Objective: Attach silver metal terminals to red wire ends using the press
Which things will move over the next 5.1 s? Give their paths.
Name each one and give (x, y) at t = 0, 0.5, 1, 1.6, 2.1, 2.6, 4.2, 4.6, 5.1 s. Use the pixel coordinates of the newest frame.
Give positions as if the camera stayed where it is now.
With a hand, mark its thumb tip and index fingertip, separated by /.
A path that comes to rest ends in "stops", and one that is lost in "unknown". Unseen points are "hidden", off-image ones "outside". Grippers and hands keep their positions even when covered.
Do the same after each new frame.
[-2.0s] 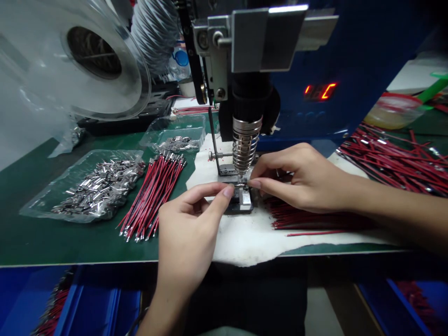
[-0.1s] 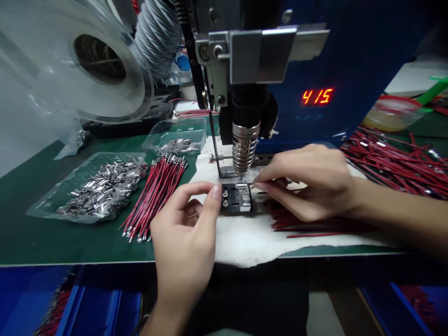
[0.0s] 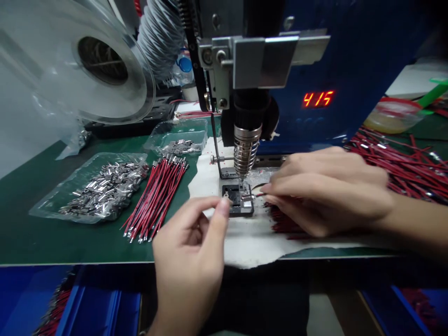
red and black wire: (262, 191) (278, 232) (200, 214) (153, 203) hidden hidden hidden hidden hidden
red and black wire: hidden hidden (262, 186) (262, 187) (261, 188) (252, 188) stops
silver metal terminal: (246, 198) (262, 232) hidden hidden hidden hidden hidden hidden hidden
silver metal terminal: hidden hidden hidden hidden hidden (119, 190) hidden (233, 186) (238, 186)
left hand: (228, 202)/(229, 208) (296, 228)/(316, 257) unknown
right hand: (268, 197)/(265, 204) (271, 242)/(270, 240) (278, 192)/(285, 196) (276, 190)/(274, 197) (270, 191)/(267, 195) (257, 187)/(250, 193) (254, 186)/(255, 195) stops

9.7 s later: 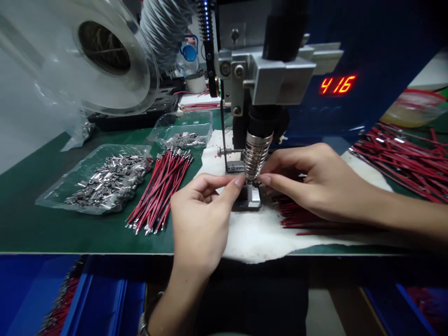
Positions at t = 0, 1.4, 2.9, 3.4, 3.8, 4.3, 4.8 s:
left hand: (247, 174)/(239, 184) (248, 175)/(241, 184) (241, 178)/(238, 185) (240, 177)/(240, 184) (239, 177)/(239, 183) (239, 177)/(241, 184) (230, 176)/(233, 185)
right hand: (260, 179)/(265, 189) (261, 179)/(263, 187) (268, 181)/(264, 189) stops

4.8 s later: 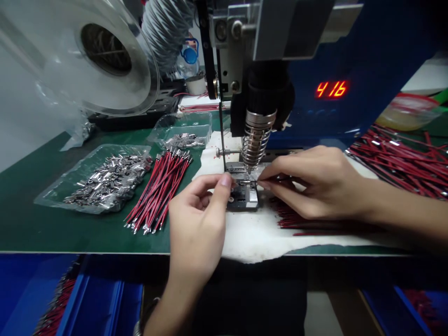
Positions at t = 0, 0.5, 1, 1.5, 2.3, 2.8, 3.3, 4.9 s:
red and black wire: (259, 182) (281, 231) (205, 210) (152, 187) (163, 186) hidden hidden hidden
red and black wire: hidden hidden hidden (272, 180) (264, 182) (264, 182) (264, 182) (257, 182)
silver metal terminal: (243, 183) (271, 235) (141, 162) hidden hidden hidden hidden hidden
left hand: (229, 176)/(231, 185) (284, 240)/(303, 257) (204, 197)/(211, 215) (157, 169)/(143, 179) (165, 184)/(154, 196) (156, 168)/(143, 184) unknown
right hand: (267, 183)/(265, 189) (281, 231)/(283, 234) (273, 200)/(332, 211) (295, 184)/(315, 196) (284, 202)/(293, 202) (288, 201)/(295, 205) (287, 202)/(295, 206) (262, 181)/(259, 184)

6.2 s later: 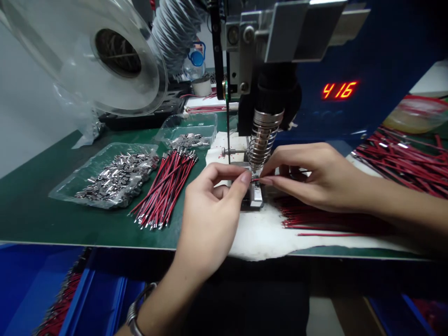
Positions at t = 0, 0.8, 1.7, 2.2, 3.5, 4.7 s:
silver metal terminal: (251, 177) (250, 178) (250, 178) (236, 185) (236, 184) (242, 181)
left hand: (255, 173)/(247, 179) (252, 176)/(247, 182) (250, 172)/(242, 180) (236, 180)/(234, 179) (235, 182)/(229, 191) (238, 180)/(234, 183)

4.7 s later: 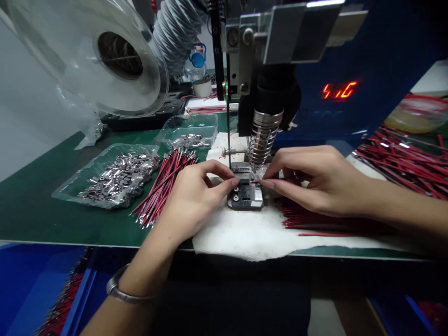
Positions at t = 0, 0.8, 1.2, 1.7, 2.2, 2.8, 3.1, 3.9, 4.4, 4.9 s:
silver metal terminal: (242, 181) (244, 181) (245, 178) (250, 179) stops
left hand: (239, 179)/(234, 183) (239, 181)/(233, 186) (246, 165)/(240, 172) (251, 170)/(246, 174) (251, 169)/(246, 174) (251, 171)/(244, 179) (253, 172)/(244, 180) (250, 171)/(243, 180) stops

